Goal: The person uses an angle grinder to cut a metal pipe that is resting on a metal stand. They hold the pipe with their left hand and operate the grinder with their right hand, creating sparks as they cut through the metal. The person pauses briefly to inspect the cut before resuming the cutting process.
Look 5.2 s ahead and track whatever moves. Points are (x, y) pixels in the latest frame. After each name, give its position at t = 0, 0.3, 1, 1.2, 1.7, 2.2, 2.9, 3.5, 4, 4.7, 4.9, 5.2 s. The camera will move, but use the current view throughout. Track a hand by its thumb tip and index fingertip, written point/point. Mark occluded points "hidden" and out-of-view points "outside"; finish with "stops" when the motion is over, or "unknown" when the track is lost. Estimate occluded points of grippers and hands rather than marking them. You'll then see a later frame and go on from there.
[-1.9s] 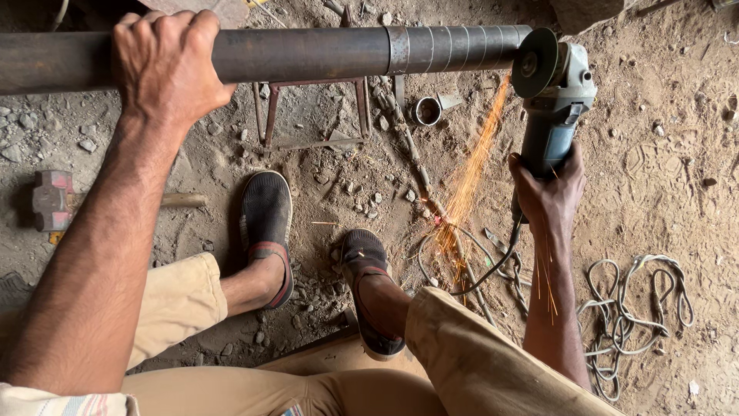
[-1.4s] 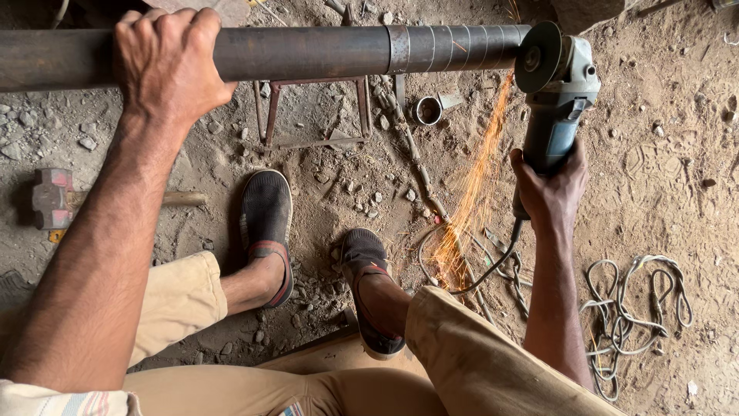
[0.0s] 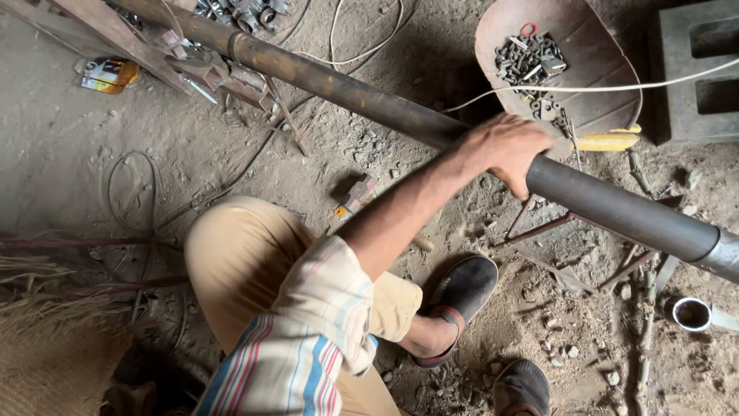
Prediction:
long dark metal pipe: (462, 139) (470, 142) (538, 190) (545, 189) (538, 193) (544, 201) stops
left hand: (524, 199)/(549, 163) (518, 200)/(524, 167) (470, 188)/(476, 168) (475, 189)/(484, 162) (476, 185)/(499, 151) (492, 200)/(498, 170) (489, 200)/(491, 168) (488, 200)/(492, 168) (488, 201)/(493, 168) stops

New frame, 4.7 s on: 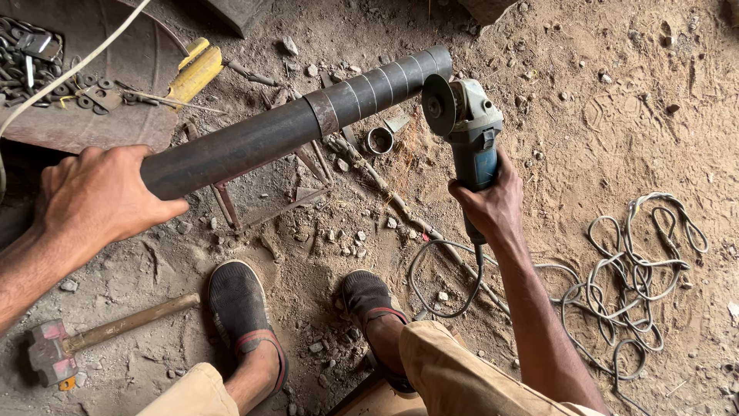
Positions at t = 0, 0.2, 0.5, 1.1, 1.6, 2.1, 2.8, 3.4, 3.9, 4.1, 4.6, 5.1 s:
angle grinder: (475, 148) (475, 147) (475, 146) (476, 145) (476, 145) (477, 145) (476, 146) (477, 145) (477, 144) (477, 144) (533, 150) (497, 165)
right hand: (454, 184)/(476, 165) (454, 182)/(476, 163) (455, 180)/(477, 163) (457, 181)/(479, 160) (455, 182)/(480, 161) (458, 183)/(480, 163) (457, 183)/(481, 163) (458, 184)/(481, 161) (457, 184)/(480, 161) (457, 184)/(479, 162) (494, 195)/(516, 160) (476, 203)/(519, 166)

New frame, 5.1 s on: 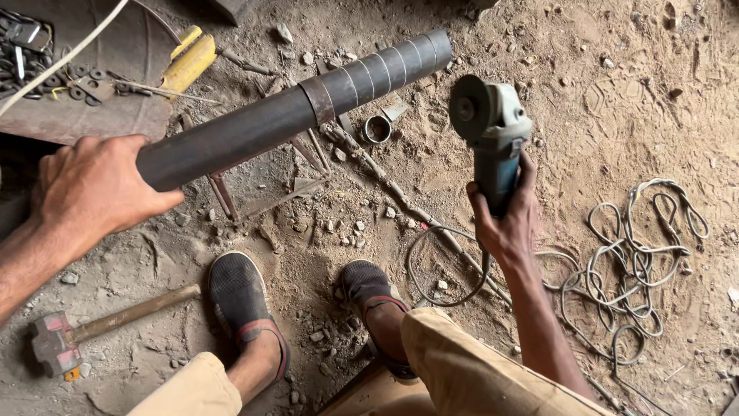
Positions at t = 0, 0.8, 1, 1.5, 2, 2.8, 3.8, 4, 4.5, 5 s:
angle grinder: (497, 150) (479, 127) (477, 127) (478, 125) (478, 121) stops
left hand: (169, 194)/(139, 158) (173, 194)/(142, 154) (172, 196)/(142, 153) (172, 194)/(142, 152) (172, 192)/(141, 151) (169, 198)/(141, 159) (161, 201)/(134, 164) (162, 200)/(133, 162) (164, 209)/(144, 162) (157, 207)/(133, 168)
right hand: (475, 189)/(520, 151) (463, 164)/(510, 118) (461, 164)/(506, 118) (459, 163)/(509, 117) stops

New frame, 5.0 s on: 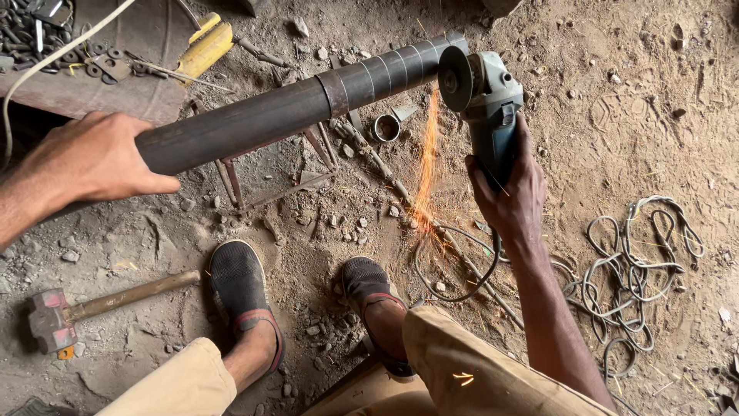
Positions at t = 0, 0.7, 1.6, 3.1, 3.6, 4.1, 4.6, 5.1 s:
angle grinder: (492, 120) (492, 120) (492, 120) (490, 123) (501, 157) (524, 161) (525, 166) (500, 182)
left hand: (167, 188)/(145, 148) (168, 187)/(139, 142) (167, 182)/(140, 138) (168, 180)/(134, 148) (180, 186)/(168, 157) (160, 192)/(144, 154) (158, 193)/(136, 155) (161, 193)/(144, 151)
right hand: (470, 161)/(524, 115) (471, 162)/(525, 114) (472, 162)/(525, 114) (470, 163)/(523, 117) (477, 167)/(531, 130) (492, 190)/(556, 153) (508, 188)/(550, 166) (481, 202)/(503, 181)

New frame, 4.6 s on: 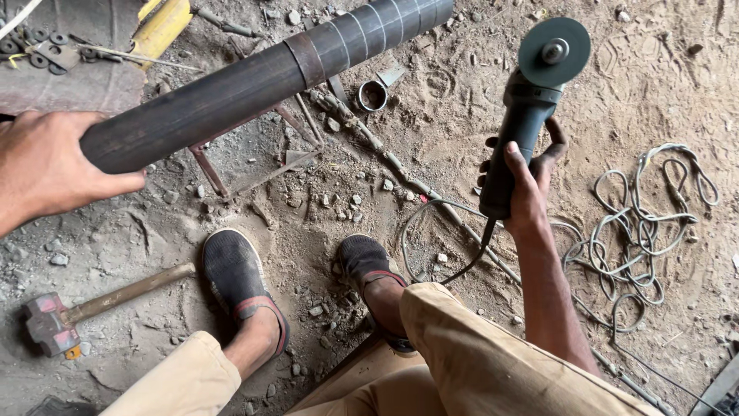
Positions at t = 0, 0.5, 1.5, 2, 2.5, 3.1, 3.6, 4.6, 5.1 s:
angle grinder: (524, 121) (498, 143) (468, 143) (496, 125) stops
long dark metal pipe: (194, 112) (194, 111) (191, 113) (210, 107) stops
left hand: (135, 184)/(106, 146) (137, 184)/(114, 141) (131, 183)/(110, 143) (207, 188)/(169, 148) (692, 310)/(715, 245) (665, 166)/(621, 169) (564, 136)/(527, 123) (517, 180)/(495, 142) (490, 269)/(496, 251)
right hand: (507, 148)/(553, 120) (479, 166)/(503, 141) (446, 164)/(474, 153) (520, 116)/(517, 132) unknown

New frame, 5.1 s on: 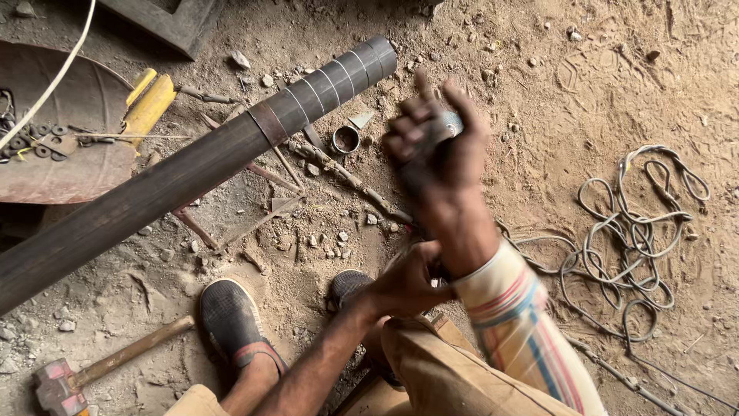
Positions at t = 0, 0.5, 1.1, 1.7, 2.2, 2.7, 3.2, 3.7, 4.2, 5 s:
angle grinder: (445, 129) (445, 129) (445, 129) (445, 129) (445, 129) (445, 129) (445, 129) (445, 129) (440, 176) (471, 183)
left hand: (466, 293)/(471, 274) (444, 310)/(452, 277) (438, 317)/(439, 302) (461, 311)/(450, 254) (464, 311)/(464, 269) (467, 299)/(451, 293) (476, 309)/(485, 286) (470, 291)/(470, 278) (387, 228)/(389, 220) (434, 254)/(431, 241)
right hand: (444, 83)/(412, 70) (414, 111)/(378, 97) (387, 134)/(351, 127) (427, 122)/(402, 98) (432, 126)/(409, 96) (452, 114)/(428, 91) (515, 95)/(495, 67) (492, 102)/(470, 83) (411, 217)/(449, 201) (455, 215)/(452, 205)

